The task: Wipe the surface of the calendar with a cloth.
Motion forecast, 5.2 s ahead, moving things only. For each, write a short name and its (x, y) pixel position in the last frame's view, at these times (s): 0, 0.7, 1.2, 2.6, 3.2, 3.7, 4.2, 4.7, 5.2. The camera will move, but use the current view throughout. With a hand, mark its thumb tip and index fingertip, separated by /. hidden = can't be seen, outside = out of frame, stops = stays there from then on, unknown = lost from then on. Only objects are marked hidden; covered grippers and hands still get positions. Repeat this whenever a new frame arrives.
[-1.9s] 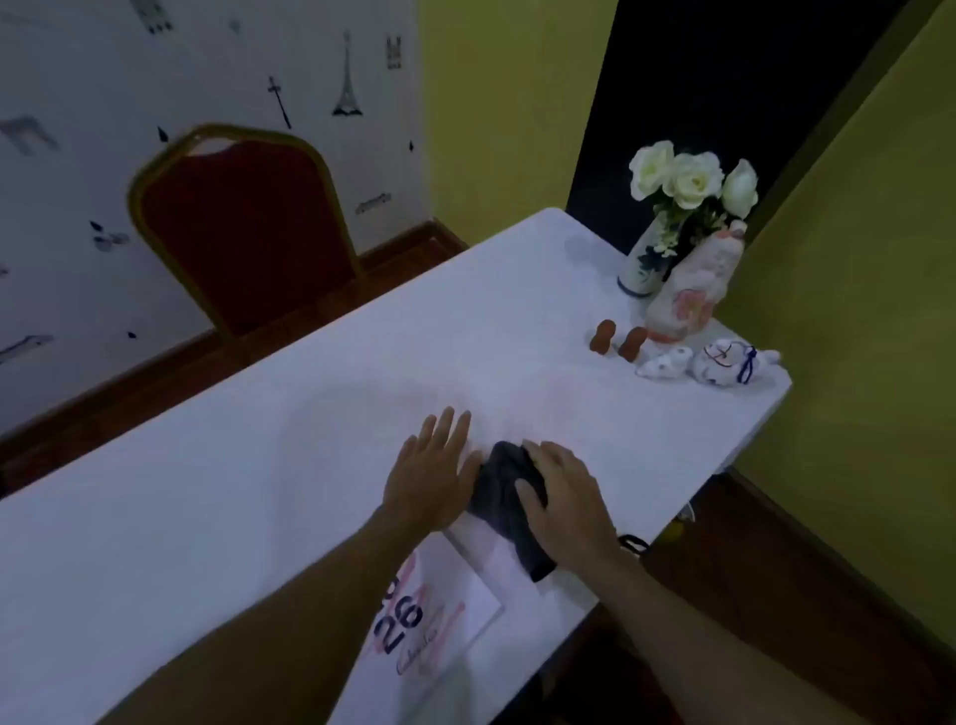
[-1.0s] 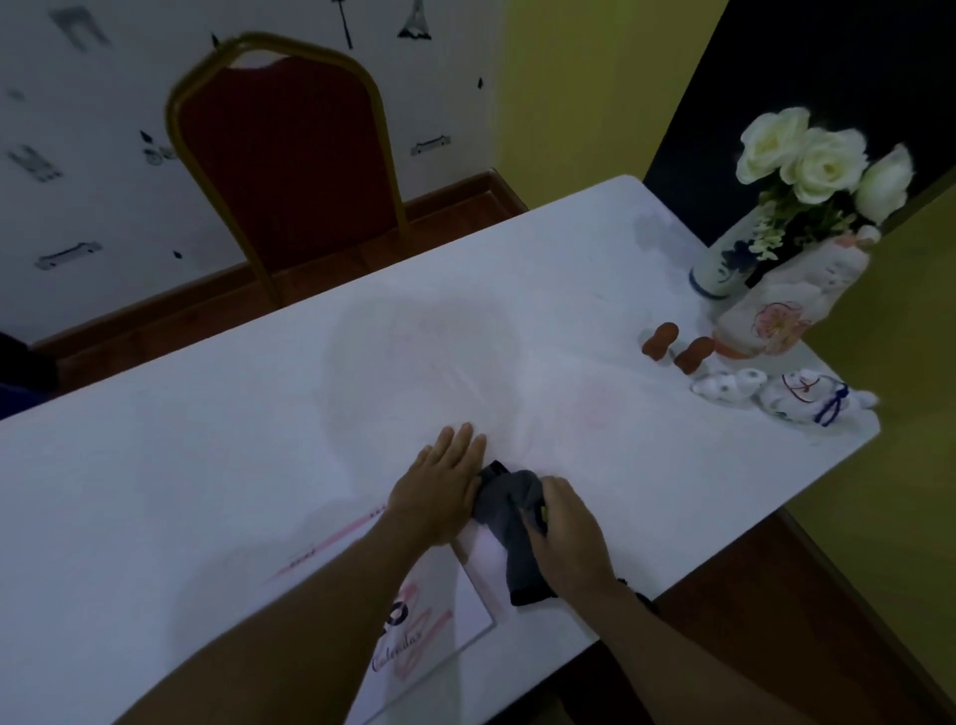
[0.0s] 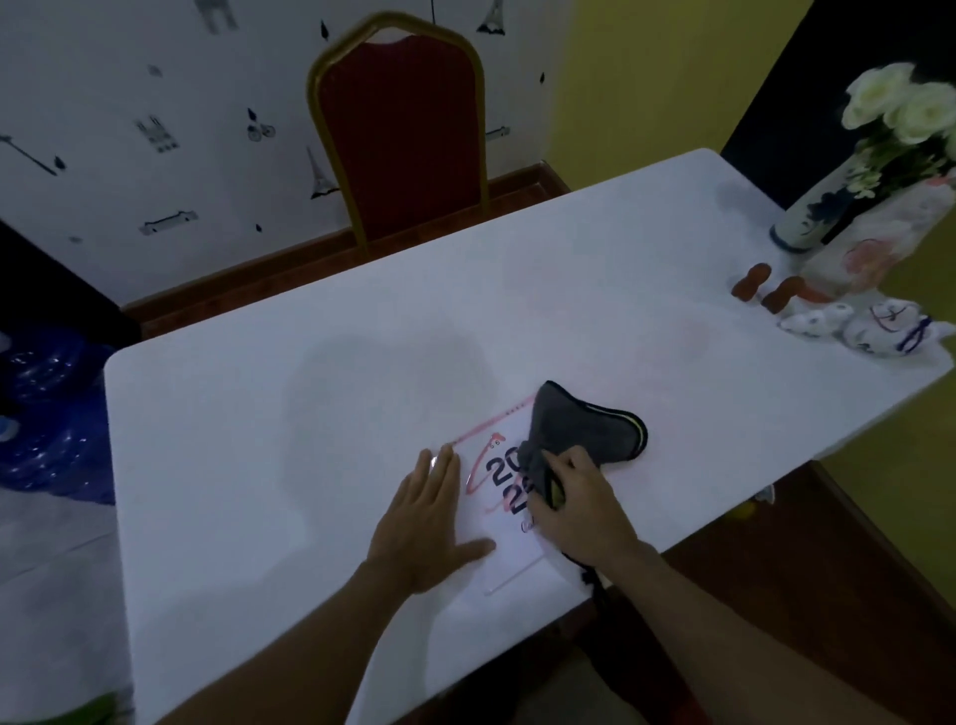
gray and yellow cloth: (575, 438) (562, 459) (563, 474) (557, 463) (525, 496) (543, 483) (495, 490) (536, 487) (575, 489)
left hand: (497, 541)/(452, 452) (487, 557)/(432, 446) (487, 556)/(432, 448) (486, 559)/(424, 454) (483, 570)/(423, 453) stops
right hand: (530, 494)/(536, 470) (519, 480)/(534, 450) (544, 492)/(541, 459) (530, 452)/(529, 426) (500, 508)/(481, 482) (510, 482)/(503, 454) (466, 500)/(449, 472) (516, 488)/(505, 459) (551, 479)/(547, 445)

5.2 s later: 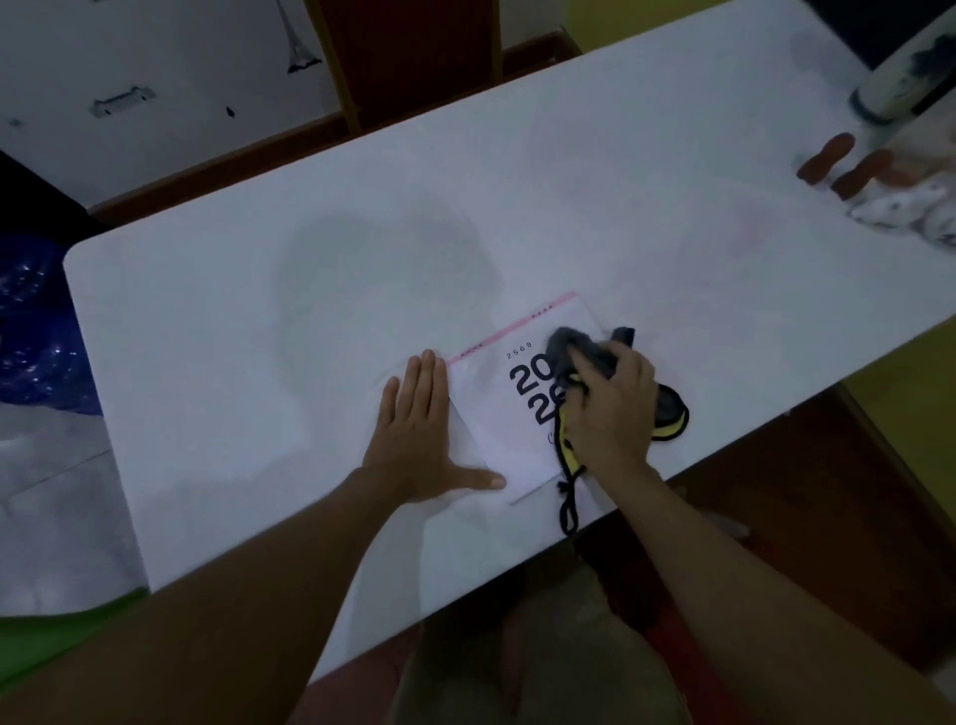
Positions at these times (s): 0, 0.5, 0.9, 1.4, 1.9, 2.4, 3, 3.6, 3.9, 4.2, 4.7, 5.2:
gray and yellow cloth: (609, 396) (583, 460) (561, 454) (564, 402) (581, 391) (556, 393) (527, 418) (556, 414) (555, 453) (545, 434) (545, 423) (538, 396)
right hand: (582, 387)/(578, 350) (552, 464)/(547, 418) (532, 458)/(519, 417) (529, 401)/(520, 360) (550, 385)/(547, 344) (521, 391)/(511, 356) (501, 428)/(470, 400) (524, 421)/(502, 386) (529, 465)/(500, 433) (512, 440)/(490, 403) (487, 438)/(493, 397) (502, 400)/(489, 363)

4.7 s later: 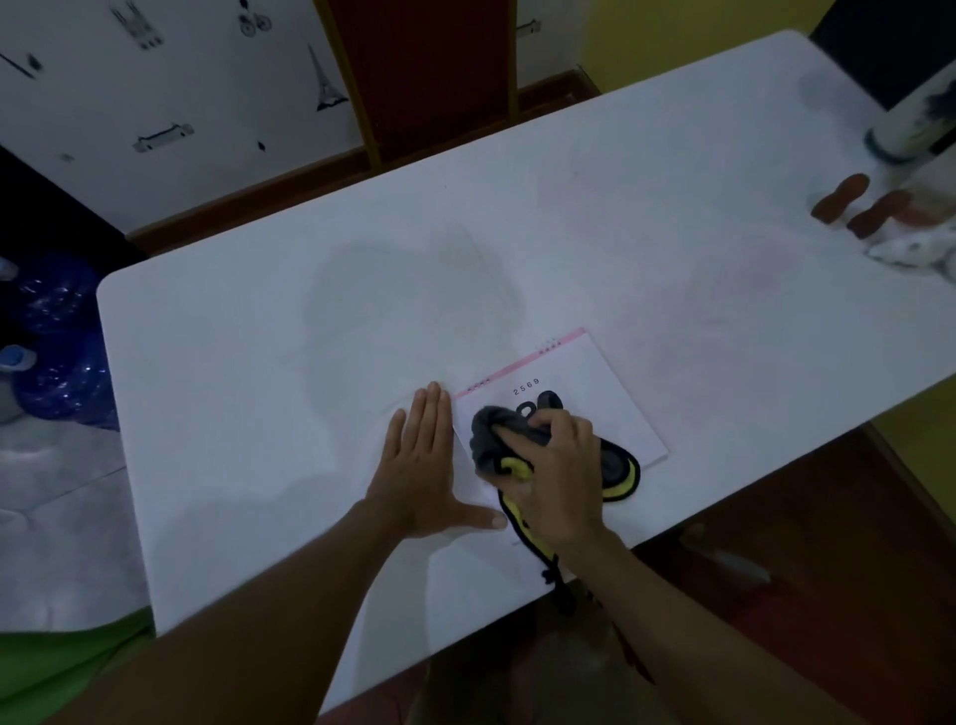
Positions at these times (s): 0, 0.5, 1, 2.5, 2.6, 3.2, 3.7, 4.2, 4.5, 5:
gray and yellow cloth: (551, 460) (545, 433) (554, 407) (571, 473) (551, 489) (573, 446) (589, 414) (605, 436) (606, 439) (596, 414)
left hand: (510, 517)/(441, 390) (508, 516)/(440, 391) (509, 517)/(439, 389) (453, 425)/(444, 388) stops
right hand: (492, 474)/(499, 432) (508, 435)/(496, 397) (515, 405)/(516, 371) (534, 481)/(523, 428) (512, 498)/(503, 445) (539, 444)/(535, 404) (552, 406)/(553, 375) (572, 434)/(572, 387) (575, 444)/(573, 393) (553, 416)/(562, 365)

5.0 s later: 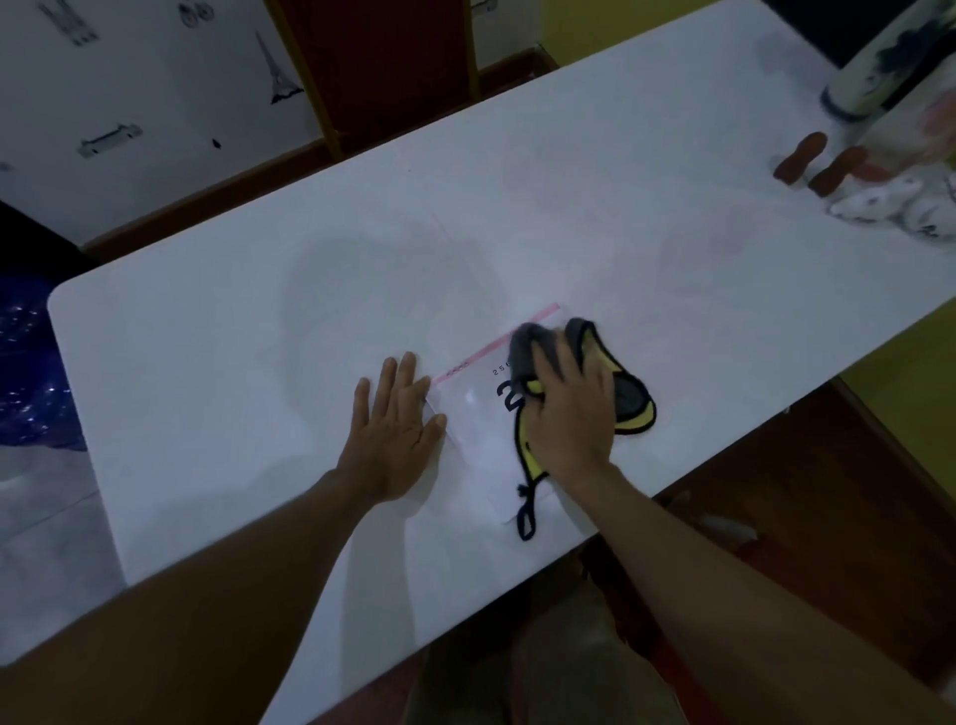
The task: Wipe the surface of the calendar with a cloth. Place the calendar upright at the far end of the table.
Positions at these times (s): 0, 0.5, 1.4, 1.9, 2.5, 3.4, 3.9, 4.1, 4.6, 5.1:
gray and yellow cloth: (577, 389) (543, 414) (539, 462) (630, 407) (677, 332) (682, 325) stops
white 2026 desk calendar: (520, 407) (520, 407) (520, 407) (520, 407) (538, 406) (541, 414) (510, 321) (513, 307) stops
left hand: (438, 411)/(421, 374) (438, 412)/(421, 373) (437, 412)/(422, 374) (439, 412)/(422, 373) (451, 415)/(429, 399) (472, 415)/(448, 420) (453, 321)/(407, 305) (450, 311)/(411, 262) (457, 378)/(444, 335) (456, 359)/(454, 307)
right hand: (535, 395)/(540, 343) (513, 445)/(493, 390) (516, 480)/(493, 443) (607, 410)/(598, 359) (655, 333)/(655, 294) (577, 402)/(606, 375) (570, 327)/(610, 280) (571, 308)/(595, 282) (562, 338)/(573, 306) (556, 330)/(584, 272)

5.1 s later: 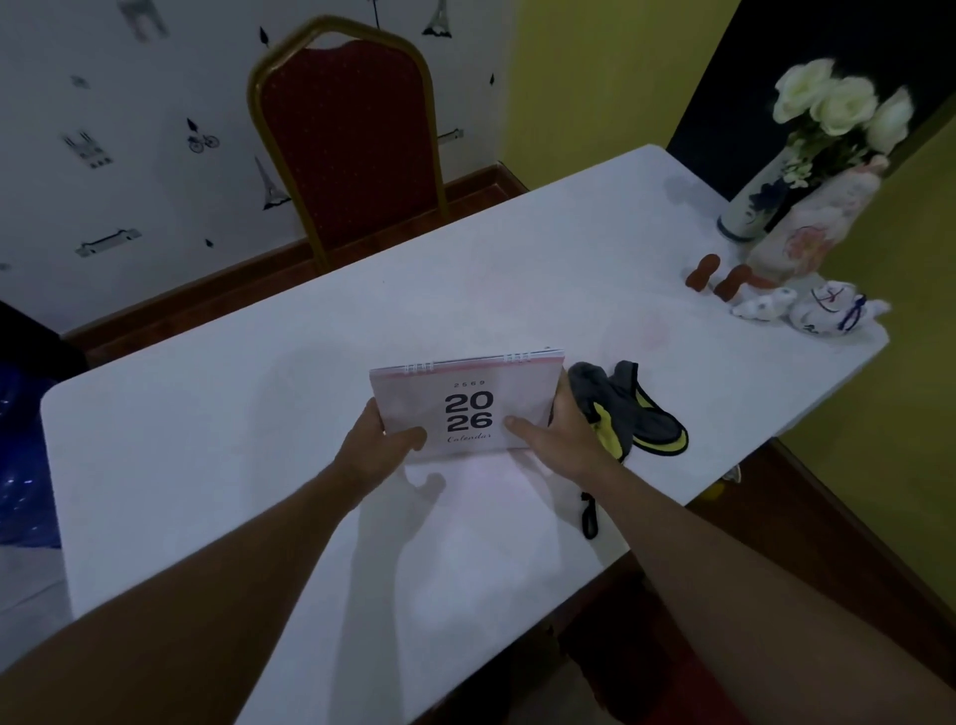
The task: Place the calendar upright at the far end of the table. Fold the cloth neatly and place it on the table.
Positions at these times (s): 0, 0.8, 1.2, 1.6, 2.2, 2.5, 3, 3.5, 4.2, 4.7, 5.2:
gray and yellow cloth: (623, 411) (623, 411) (623, 411) (623, 411) (623, 411) (623, 411) (623, 411) (623, 411) (609, 419) (612, 439) (615, 432)
white 2026 desk calendar: (469, 410) (569, 243) (638, 196) (679, 180) (689, 202) (690, 204) (696, 197) (691, 205) stops
left hand: (419, 450)/(419, 402) (501, 179)/(546, 209) (603, 126)/(618, 164) (652, 114)/(670, 149) (672, 141)/(675, 176) (673, 142)/(686, 181) (678, 139)/(642, 188) (666, 201)/(627, 183) (593, 419)/(598, 379) (587, 417)/(582, 408) (593, 425)/(583, 430)
right hand: (507, 421)/(529, 371) (668, 186)/(624, 197) (714, 149)/(695, 164) (726, 153)/(719, 157) (739, 177)/(718, 190) (736, 181)/(718, 195) (744, 177)/(741, 170) (746, 180)/(767, 185) (644, 424)/(645, 392) (658, 443)/(667, 428) (634, 419)/(657, 414)

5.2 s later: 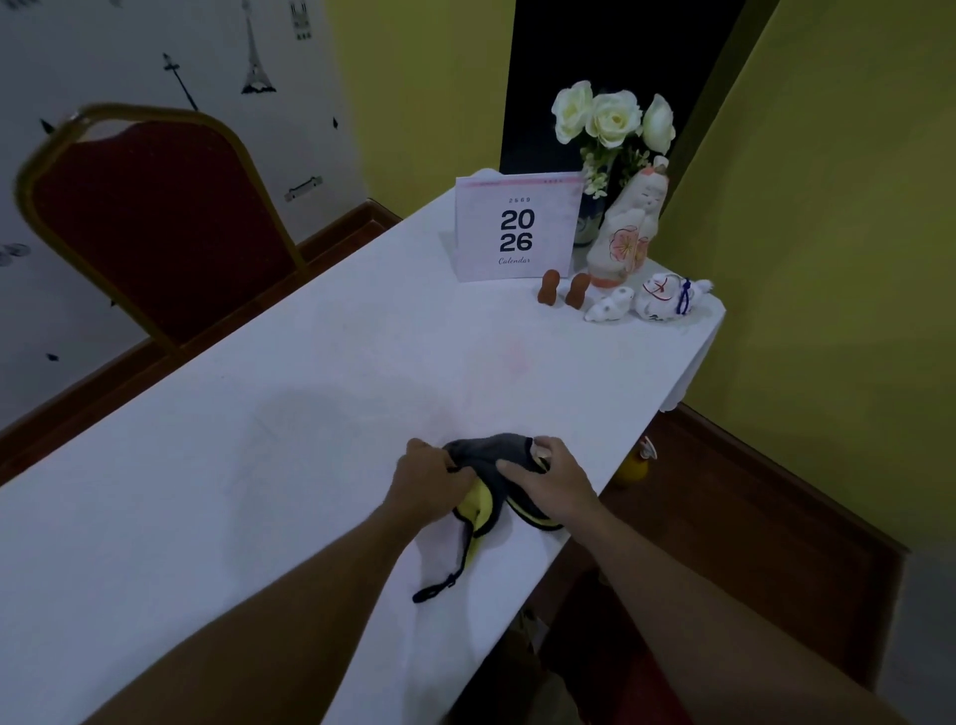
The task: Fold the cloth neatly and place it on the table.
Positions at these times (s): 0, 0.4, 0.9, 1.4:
gray and yellow cloth: (493, 474) (486, 432) (483, 468) (489, 487)
left hand: (463, 478)/(449, 491) (467, 427)/(463, 395) (478, 494)/(466, 479) (466, 497)/(459, 492)
right hand: (500, 462)/(529, 444) (513, 417)/(518, 412) (505, 455)/(486, 412) (502, 484)/(487, 466)

